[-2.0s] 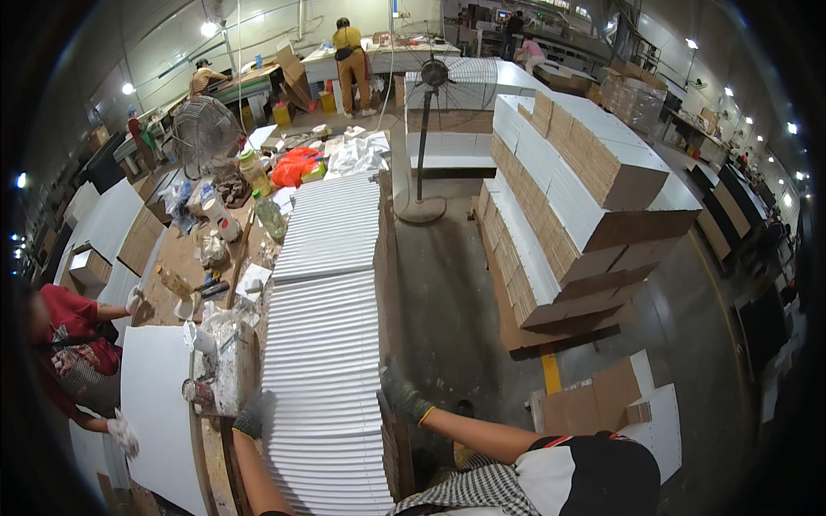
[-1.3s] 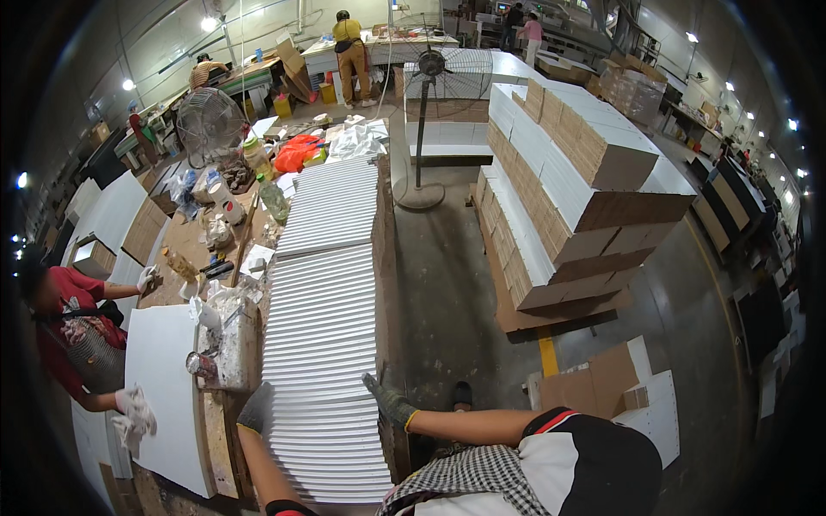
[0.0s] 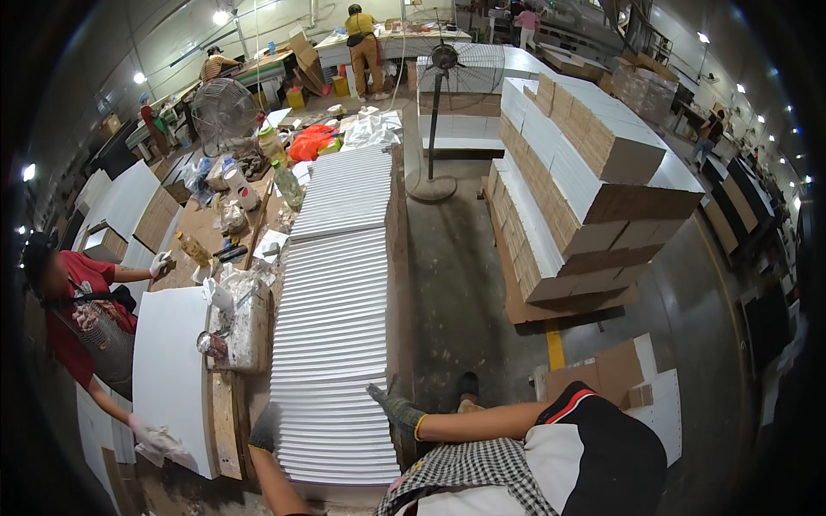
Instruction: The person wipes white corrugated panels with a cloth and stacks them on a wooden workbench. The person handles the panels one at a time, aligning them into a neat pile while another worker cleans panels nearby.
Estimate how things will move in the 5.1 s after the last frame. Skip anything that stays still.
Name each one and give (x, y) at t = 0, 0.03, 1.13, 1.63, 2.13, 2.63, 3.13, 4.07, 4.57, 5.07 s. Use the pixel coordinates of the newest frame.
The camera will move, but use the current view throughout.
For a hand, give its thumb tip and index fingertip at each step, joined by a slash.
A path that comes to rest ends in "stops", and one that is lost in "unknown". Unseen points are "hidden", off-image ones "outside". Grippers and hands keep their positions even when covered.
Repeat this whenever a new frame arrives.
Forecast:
row of white panels: (333, 297) (332, 297) (332, 297) (332, 297) (331, 294) (318, 289) (318, 290) (333, 268) (337, 271) (345, 276)
left hand: (270, 405)/(277, 403) (270, 405)/(276, 403) (277, 381)/(281, 376) (277, 365)/(273, 360) (271, 360)/(272, 371) (256, 363)/(263, 374) (255, 369)/(264, 383) (281, 276)/(280, 275) (281, 268)/(284, 269) (289, 271)/(292, 265)
right hand: (374, 397)/(377, 382) (373, 397)/(375, 382) (369, 366)/(376, 351) (361, 368)/(373, 346) (368, 364)/(385, 335) (403, 355)/(398, 347) (404, 322)/(402, 310) (373, 248)/(388, 245) (383, 240)/(388, 240) (379, 272)/(392, 271)

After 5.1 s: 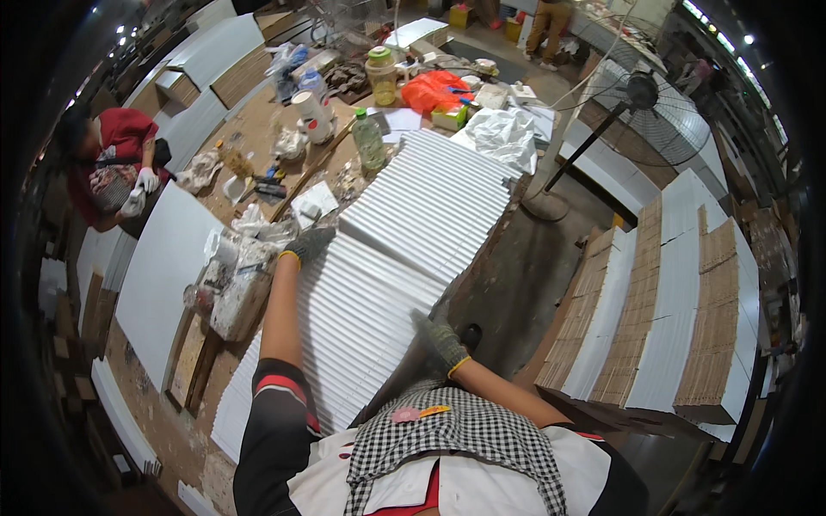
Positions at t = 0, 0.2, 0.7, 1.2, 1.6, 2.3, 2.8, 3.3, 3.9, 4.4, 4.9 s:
white wiping cloth: (501, 137) (501, 137) (501, 137) (501, 137) (501, 137) (501, 137) (501, 137) (501, 137) (499, 137) (524, 251) (488, 306)
row of white panels: (377, 284) (385, 265) (393, 261) (393, 260) (397, 262) (417, 240) (424, 231) (427, 234) (427, 242) (431, 224) (431, 224)
white wrapped brick: hidden hidden hidden hidden hidden hidden (465, 146) (465, 146) (465, 146) (491, 134) (486, 131)
left hand: (324, 239)/(331, 231) (335, 216)/(339, 220) (345, 203)/(339, 195) (354, 197)/(365, 189) (367, 199)/(377, 193) (406, 154)/(398, 144) (413, 145)/(413, 150) (414, 152)/(415, 149) (408, 157)/(411, 155) (475, 143)/(464, 124) (492, 149)/(473, 111)
right hand: (410, 312)/(428, 308) (422, 296)/(448, 281) (443, 271)/(469, 261) (460, 261)/(486, 259) (461, 256)/(489, 250) (508, 211)/(518, 205) (501, 206)/(512, 197) (500, 216)/(513, 203) (517, 151)/(527, 149) (575, 249)/(569, 237) (530, 297)/(515, 286)

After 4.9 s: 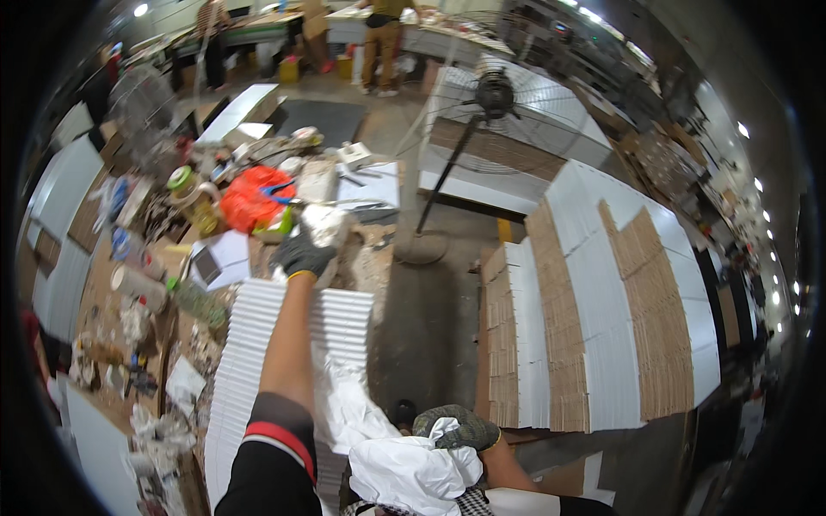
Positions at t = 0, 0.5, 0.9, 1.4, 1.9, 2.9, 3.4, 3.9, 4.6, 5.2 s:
white wiping cloth: (394, 458) (405, 455) (348, 486) outside outside (265, 507) stops
row of white panels: (297, 400) (297, 400) (297, 400) (272, 440) (274, 437) (296, 406) (289, 409) (292, 407) (296, 415) (301, 401)
white wrapped brick: (318, 233) (309, 224) (299, 243) stops
left hand: (332, 254)/(296, 214) (319, 246)/(288, 219) (325, 491)/(326, 467) outside outside (252, 302)/(243, 288) (238, 320)/(225, 301) (227, 423)/(232, 410) (196, 430)/(217, 426) (228, 396)/(231, 378)
right hand: (432, 445)/(413, 433) (453, 440)/(436, 426) (377, 467)/(341, 444) (307, 357)/(306, 320) (289, 406)/(285, 370) (366, 315)/(379, 295) (371, 348)/(381, 323) (353, 399)/(358, 377) (351, 439)/(341, 419) (348, 397)/(350, 377)

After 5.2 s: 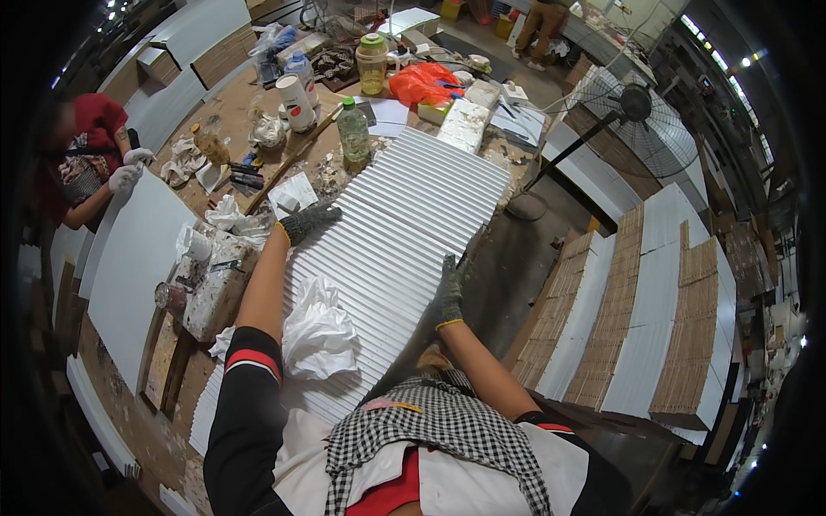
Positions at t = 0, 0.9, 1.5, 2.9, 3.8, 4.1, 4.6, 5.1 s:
white wiping cloth: (316, 332) (304, 330) (204, 367) (183, 472) (166, 455) stops
row of white panels: (381, 264) (347, 285) (347, 285) (347, 285) (347, 285) (345, 298) (344, 302) (341, 307)
left hand: (328, 222)/(338, 210) (318, 374)/(316, 315) (198, 416)/(187, 394) (219, 486)/(212, 474) (229, 486)/(223, 475) (208, 426)/(205, 406) (209, 400)/(211, 382) (214, 374)/(222, 359)
right hand: (436, 268)/(447, 252) (493, 312)/(486, 303) (490, 387)/(483, 383) (347, 490)/(347, 479) (308, 491)/(320, 475) (283, 480)/(303, 457) (297, 459)/(336, 441) (316, 444)/(347, 427)

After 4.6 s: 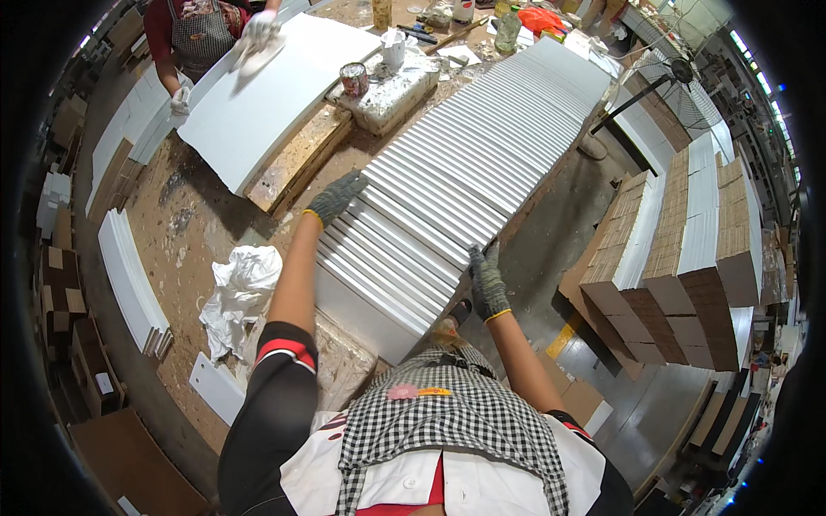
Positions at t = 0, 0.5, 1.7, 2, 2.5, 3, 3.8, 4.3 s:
left hand: (356, 191)/(359, 178) (375, 162)/(384, 152) (433, 131)/(426, 132) (455, 114)/(452, 117) (455, 112)/(464, 109) (463, 101)/(468, 99) (454, 98)/(461, 92) (427, 120)/(431, 110)
right hand: (461, 253)/(496, 243) (488, 232)/(511, 225) (519, 187)/(532, 189) (540, 164)/(563, 163) (545, 170)/(557, 153) (559, 139)/(569, 143) (569, 166)/(565, 166) (555, 184)/(556, 173)

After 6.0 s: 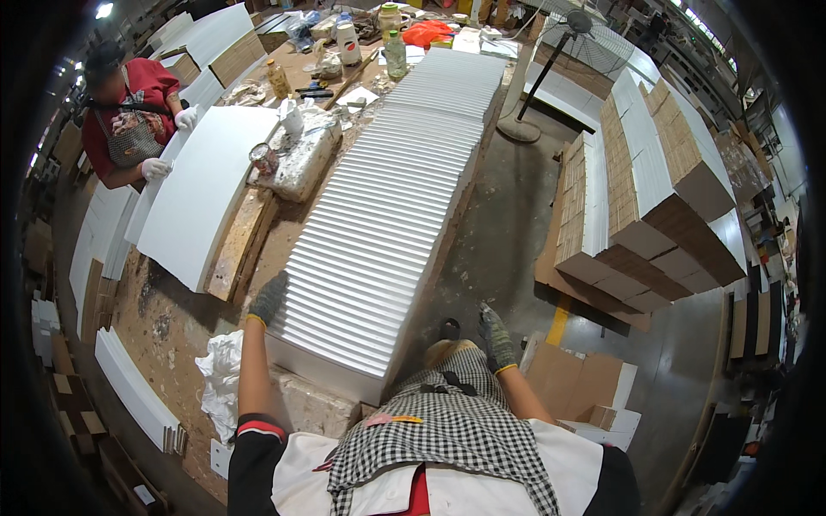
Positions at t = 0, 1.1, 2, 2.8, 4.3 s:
row of white panels: (394, 193) (408, 156) (424, 139) (439, 130) (439, 125)
left hand: (279, 282)/(283, 269) (349, 135)/(334, 128) (387, 113)/(391, 113) (403, 94)/(406, 93) (407, 81)/(405, 87)
right hand: (481, 316)/(476, 304) (493, 168)/(496, 158) (474, 134)/(488, 133) (481, 103)/(499, 101) (491, 124)/(488, 115)

